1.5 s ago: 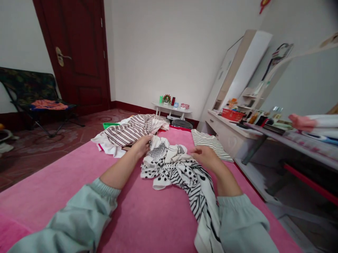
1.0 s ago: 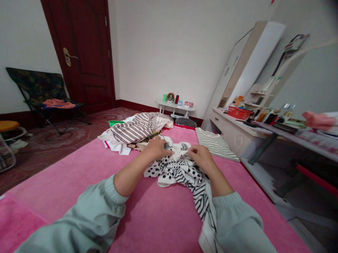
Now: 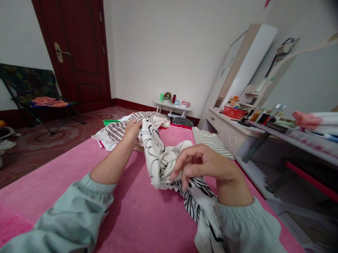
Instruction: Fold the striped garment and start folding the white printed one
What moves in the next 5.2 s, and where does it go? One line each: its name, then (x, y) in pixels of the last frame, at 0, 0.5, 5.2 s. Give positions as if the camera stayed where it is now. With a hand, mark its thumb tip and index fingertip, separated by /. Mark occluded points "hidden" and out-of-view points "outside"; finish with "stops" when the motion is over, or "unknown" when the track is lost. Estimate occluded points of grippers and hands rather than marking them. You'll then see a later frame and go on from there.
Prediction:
white T-shirt with black prints: (174, 165) (179, 169) (181, 173)
left hand: (146, 122)/(144, 120) (176, 122)/(180, 119) (167, 150)/(168, 153)
right hand: (186, 162)/(181, 161) (184, 140)/(185, 134) (193, 163)/(196, 151)

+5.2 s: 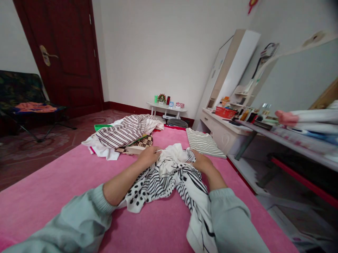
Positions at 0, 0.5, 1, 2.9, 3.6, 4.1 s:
white T-shirt with black prints: (175, 174) (167, 198) (185, 153) (184, 182) (173, 183) (172, 178)
left hand: (161, 153)/(162, 156) (152, 162)/(150, 157) (160, 162)/(166, 158) (132, 202)/(144, 200) (119, 178)/(128, 187) (154, 139)/(151, 133)
right hand: (186, 164)/(189, 152) (213, 170)/(216, 173) (195, 188)/(196, 171) outside/(237, 240) (175, 172)/(171, 173) (175, 171)/(171, 172)

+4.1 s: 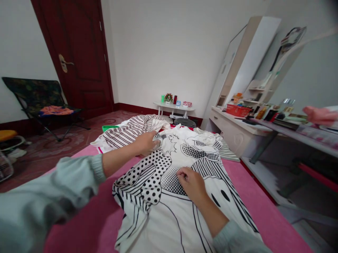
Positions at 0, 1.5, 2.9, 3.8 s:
white T-shirt with black prints: (178, 181) (175, 191) (183, 180) (184, 176)
left hand: (159, 140)/(157, 134) (140, 198)/(134, 212) (166, 142)/(169, 142) (166, 145)/(169, 143)
right hand: (181, 175)/(177, 175) (180, 176)/(177, 176) (222, 171)/(220, 168) (214, 142)/(215, 141)

